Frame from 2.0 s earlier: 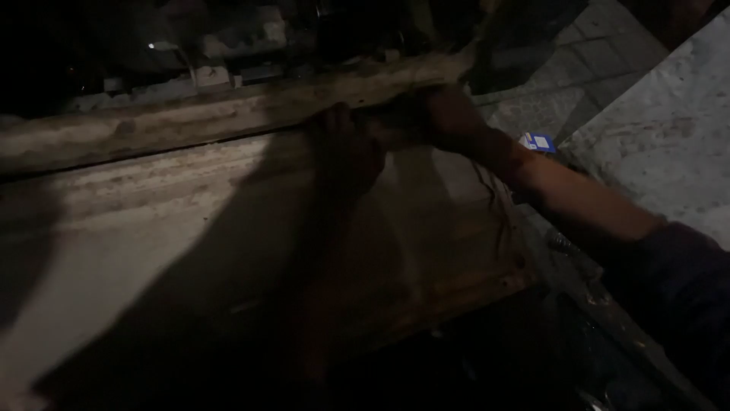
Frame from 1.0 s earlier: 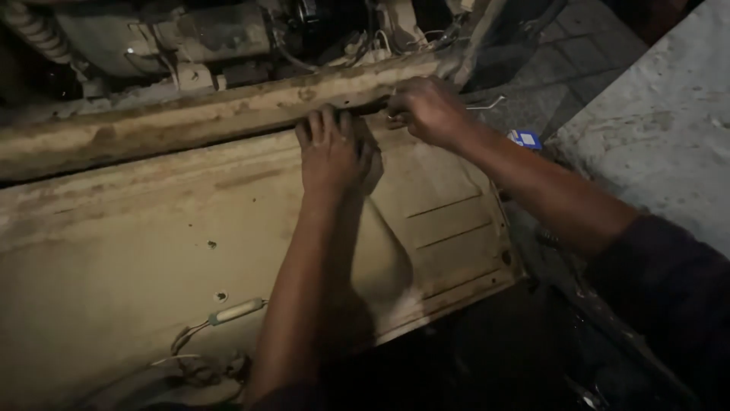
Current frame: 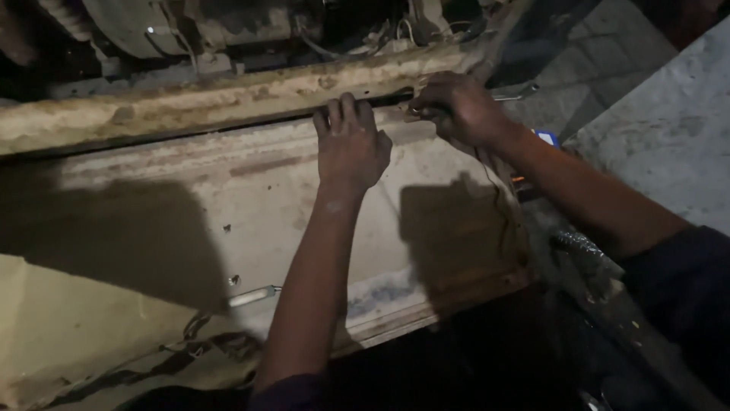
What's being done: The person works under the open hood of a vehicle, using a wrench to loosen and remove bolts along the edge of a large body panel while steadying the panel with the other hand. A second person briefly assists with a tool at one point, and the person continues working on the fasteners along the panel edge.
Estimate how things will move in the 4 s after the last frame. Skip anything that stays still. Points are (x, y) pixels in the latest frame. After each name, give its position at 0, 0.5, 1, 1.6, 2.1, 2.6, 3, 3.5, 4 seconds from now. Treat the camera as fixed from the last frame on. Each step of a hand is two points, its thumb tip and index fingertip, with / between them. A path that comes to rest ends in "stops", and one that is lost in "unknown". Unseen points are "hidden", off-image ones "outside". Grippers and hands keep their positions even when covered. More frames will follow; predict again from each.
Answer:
metal ring wrench: (485, 100) (479, 73) (486, 91) (443, 113) (480, 86) (420, 138) (483, 106) (475, 81) (472, 88)
right hand: (426, 117)/(415, 105) (429, 116)/(416, 108) (420, 118)/(408, 109) (434, 79)/(427, 95) (430, 89)/(428, 77) (415, 106)/(420, 124) (439, 95)/(441, 96) (424, 95)/(421, 92) (438, 115)/(424, 95)

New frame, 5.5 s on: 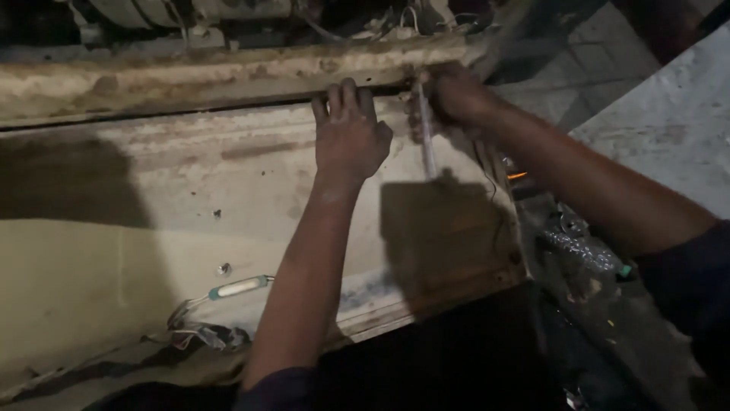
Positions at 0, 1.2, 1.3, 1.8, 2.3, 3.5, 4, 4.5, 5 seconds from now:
metal ring wrench: (425, 135) (457, 129) (451, 108) (504, 124) (507, 114) (512, 108) (504, 109) stops
left hand: (381, 128)/(362, 99) (382, 126)/(363, 92) (381, 126)/(363, 88) (386, 147)/(365, 125) (419, 159)/(409, 136) (453, 110)/(443, 106) (445, 110)/(453, 100) (434, 104)/(436, 93) (434, 104)/(431, 92)
right hand: (422, 75)/(412, 93) (421, 79)/(426, 95) (431, 79)/(433, 74) (482, 123)/(496, 131) (487, 111)/(495, 120) (481, 113)/(485, 104) (474, 110)/(483, 121) (472, 114)/(488, 137) (471, 113)/(485, 132)

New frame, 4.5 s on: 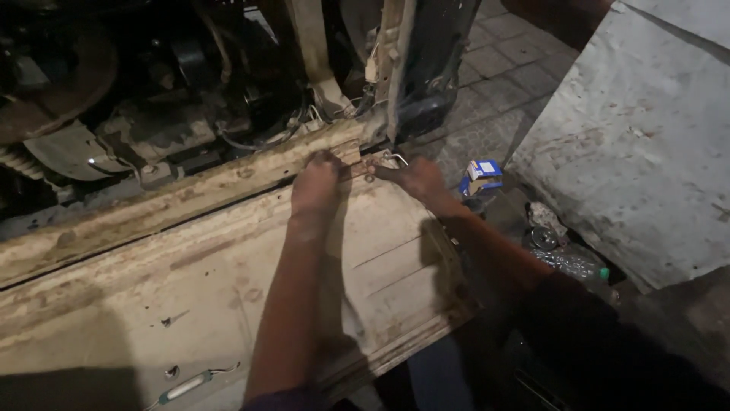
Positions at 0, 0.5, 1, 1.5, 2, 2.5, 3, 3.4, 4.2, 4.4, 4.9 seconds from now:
metal ring wrench: (400, 160) (399, 160) (401, 164) (382, 155) (381, 162) (381, 164) (386, 158) (376, 147) (377, 162) (379, 164) (370, 211)
left hand: (341, 176)/(340, 166) (339, 176)/(335, 167) (328, 228)/(318, 215) (267, 233)/(233, 226) (269, 231)/(240, 227) (268, 234)/(241, 230) (267, 234)/(239, 228) (265, 234)/(238, 228) (265, 232)/(245, 228) stops
right hand: (374, 174)/(401, 186) (371, 174)/(397, 183) (382, 173)/(401, 172) (334, 168)/(328, 157) (346, 191)/(330, 175) (341, 162)/(348, 167) (340, 167)/(339, 155) (343, 179)/(331, 162) (335, 168)/(330, 154) (345, 179)/(335, 165) (349, 184)/(344, 184)

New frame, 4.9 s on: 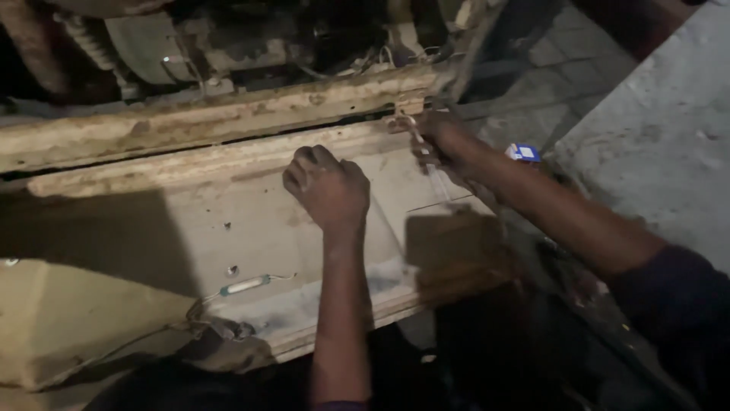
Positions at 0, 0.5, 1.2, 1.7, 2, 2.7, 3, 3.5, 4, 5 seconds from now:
metal ring wrench: (431, 166) (479, 150) (490, 146) (496, 145) (499, 149) (495, 147) stops
left hand: (342, 162)/(323, 153) (355, 163)/(339, 154) (415, 142)/(402, 131) (416, 131)/(406, 124) (419, 121)/(404, 122) (408, 118)/(401, 114) (403, 122)/(399, 116) (406, 117)/(403, 117) (413, 121)/(406, 118) (411, 129)/(397, 114)
right hand: (418, 134)/(410, 134) (469, 159)/(481, 152) (465, 147)/(475, 151) (463, 156)/(478, 156) (472, 170)/(464, 158) (464, 156)/(486, 167) (462, 155)/(485, 170) (466, 153)/(485, 168) (467, 153)/(481, 164) (463, 155)/(476, 166)

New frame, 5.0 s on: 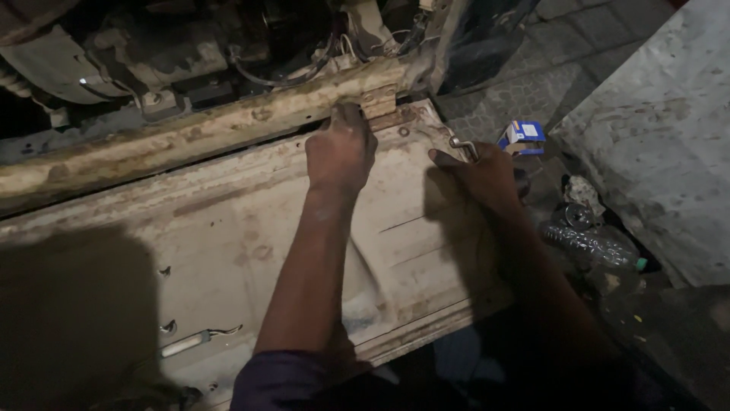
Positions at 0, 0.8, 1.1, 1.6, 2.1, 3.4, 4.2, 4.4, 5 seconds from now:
metal ring wrench: (469, 146) (450, 150) (456, 152) (456, 154) (451, 161) (464, 157) (464, 154) (467, 153) (374, 224)
left hand: (370, 132)/(352, 117) (354, 136)/(353, 138) (359, 122)/(354, 130) (361, 125)/(354, 132) (367, 135)/(359, 138) (372, 130)/(355, 128) (351, 101)/(355, 108) (278, 78)/(293, 105) (285, 81)/(304, 95)
right hand: (433, 158)/(452, 166) (426, 161)/(447, 167) (430, 162)/(455, 173) (433, 161)/(457, 172) (427, 164)/(443, 179) (435, 160)/(456, 175) (438, 161)/(459, 176) (440, 161)/(460, 168) (369, 239)/(387, 219)

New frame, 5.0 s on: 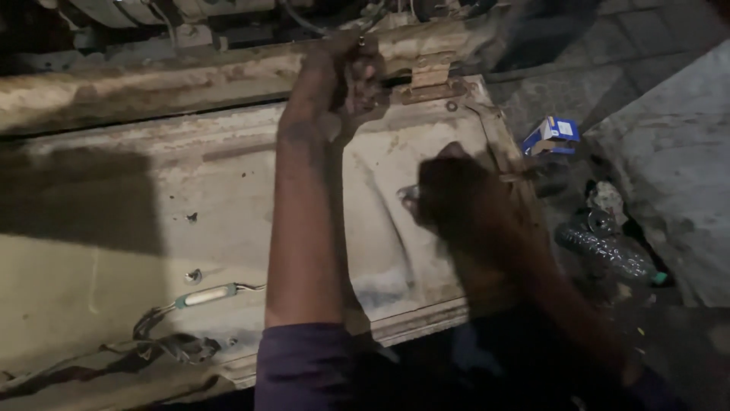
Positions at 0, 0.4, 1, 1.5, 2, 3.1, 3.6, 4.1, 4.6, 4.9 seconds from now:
small bolt: (363, 42) (396, 61) (443, 71) (441, 76) hidden (448, 77) hidden hidden hidden hidden
left hand: (353, 29)/(370, 48) (367, 37)/(391, 50) (359, 58)/(370, 78) (342, 62)/(357, 84) (343, 55)/(356, 85) (367, 58)/(375, 82) (364, 55)/(375, 81) (349, 56)/(364, 81) (360, 51)/(377, 78) (353, 50)/(369, 78)
right hand: (415, 207)/(435, 189) (403, 85)/(412, 52) (464, 66)/(464, 52) (450, 82)/(446, 80) (434, 92)/(431, 69) (468, 97)/(447, 77) (444, 82)/(477, 98) (434, 86)/(468, 101) (440, 92)/(436, 71) (435, 90)/(446, 74)

